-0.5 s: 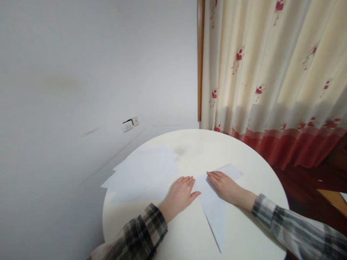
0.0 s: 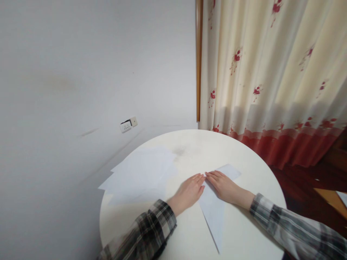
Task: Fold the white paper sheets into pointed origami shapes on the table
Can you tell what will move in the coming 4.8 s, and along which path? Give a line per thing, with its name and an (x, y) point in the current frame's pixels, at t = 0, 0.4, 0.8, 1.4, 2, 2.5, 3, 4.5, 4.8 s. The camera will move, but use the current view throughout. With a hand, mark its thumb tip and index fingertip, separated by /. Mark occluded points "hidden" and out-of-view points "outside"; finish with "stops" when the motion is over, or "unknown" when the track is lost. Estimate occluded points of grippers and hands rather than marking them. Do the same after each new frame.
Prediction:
folded white paper sheet: (213, 199) (213, 199) (213, 199) (215, 192) (211, 190) (208, 189) (208, 189) (212, 196) (216, 200)
left hand: (204, 187)/(206, 178) (203, 187)/(205, 180) (202, 187)/(205, 179) (206, 201)/(206, 181) (194, 177)/(195, 166) (187, 173)/(186, 169) (189, 174)/(187, 169) (187, 193)/(200, 187) (193, 207)/(204, 193)
right hand: (215, 186)/(205, 179) (215, 185)/(213, 174) (219, 183)/(221, 169) (232, 178)/(227, 164) (221, 206)/(210, 199) (219, 200)/(210, 197) (200, 202)/(194, 186) (220, 177)/(219, 176) (233, 157)/(231, 155)

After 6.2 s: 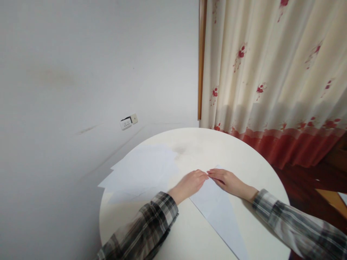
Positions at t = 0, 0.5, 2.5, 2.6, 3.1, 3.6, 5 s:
folded white paper sheet: (217, 203) (216, 204) (215, 202) (215, 202) (215, 202) (214, 202) (200, 194)
loose stack of white sheets: (139, 173) (139, 173) (139, 173) (139, 173) (139, 173) (149, 159) (148, 159)
left hand: (205, 181)/(210, 179) (203, 183)/(207, 183) (185, 200)/(190, 200) (184, 200)/(190, 201) (160, 198)/(164, 178) (153, 180)/(152, 166) unknown
right hand: (215, 180)/(206, 177) (216, 180)/(206, 177) (215, 179)/(206, 176) (215, 179)/(206, 176) (215, 179)/(206, 176) (213, 184)/(208, 174) (203, 185)/(197, 180)

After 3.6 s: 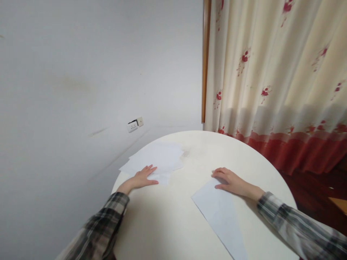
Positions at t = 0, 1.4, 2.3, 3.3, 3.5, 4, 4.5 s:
folded white paper sheet: (219, 207) (204, 198) (203, 196) (203, 197) (202, 197) (195, 188) (193, 183)
right hand: (217, 188)/(212, 178) (207, 188)/(201, 183) (227, 203)/(217, 199) (249, 223)/(232, 215) (241, 224)/(227, 212) (224, 180)/(219, 180) (221, 164)/(222, 158)

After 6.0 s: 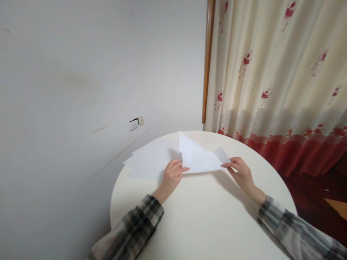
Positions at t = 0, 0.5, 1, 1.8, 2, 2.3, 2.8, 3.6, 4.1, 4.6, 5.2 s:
folded white paper sheet: (198, 159) (202, 179) (203, 188) (200, 173) stops
left hand: (185, 170)/(189, 171) (211, 213)/(207, 206) (216, 210)/(217, 191) (202, 189)/(214, 184) (205, 191)/(213, 185) (207, 193)/(213, 186) (202, 190)/(208, 187) (187, 190)/(194, 187) (182, 189)/(189, 187) (177, 189)/(185, 187) (198, 191)/(205, 188)
right hand: (228, 167)/(222, 167) (219, 167)/(218, 165) (210, 169)/(210, 161) (213, 180)/(213, 177) (212, 181)/(209, 176) (213, 184)/(209, 175) (214, 185)/(209, 175) (212, 184)/(207, 175) (213, 184)/(207, 175) (213, 184)/(208, 175) (210, 186)/(207, 177)

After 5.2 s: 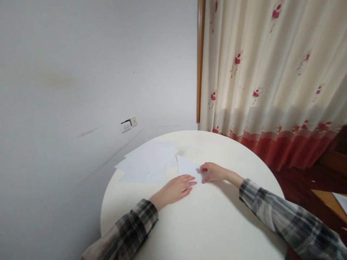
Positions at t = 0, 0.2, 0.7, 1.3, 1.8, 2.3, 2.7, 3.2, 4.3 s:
left hand: (192, 189)/(198, 185) (195, 191)/(201, 185) (194, 191)/(202, 187) (190, 190)/(199, 187) (187, 190)/(197, 187) (185, 190)/(194, 187) (183, 191)/(192, 187) (202, 183)/(207, 178) (197, 184)/(203, 183)
right hand: (204, 183)/(201, 174) (203, 185)/(206, 182) (204, 188)/(207, 186) (210, 185)/(214, 181) (218, 182)/(221, 178) (225, 179)/(230, 175) (228, 175)/(233, 173) (207, 173)/(209, 173) (209, 173)/(209, 173)

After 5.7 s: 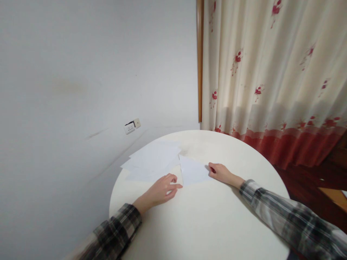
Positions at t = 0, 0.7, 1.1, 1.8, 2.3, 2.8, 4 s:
left hand: (175, 189)/(183, 188) (201, 190)/(206, 188) (201, 193)/(207, 190) (197, 193)/(203, 190) (193, 192)/(199, 191) (195, 193)/(198, 190) (197, 186)/(207, 183)
right hand: (211, 173)/(211, 173) (208, 187)/(213, 180) (210, 188)/(214, 180) (216, 186)/(221, 178) (226, 183)/(231, 177) (223, 176)/(226, 174) (208, 171)/(209, 171)

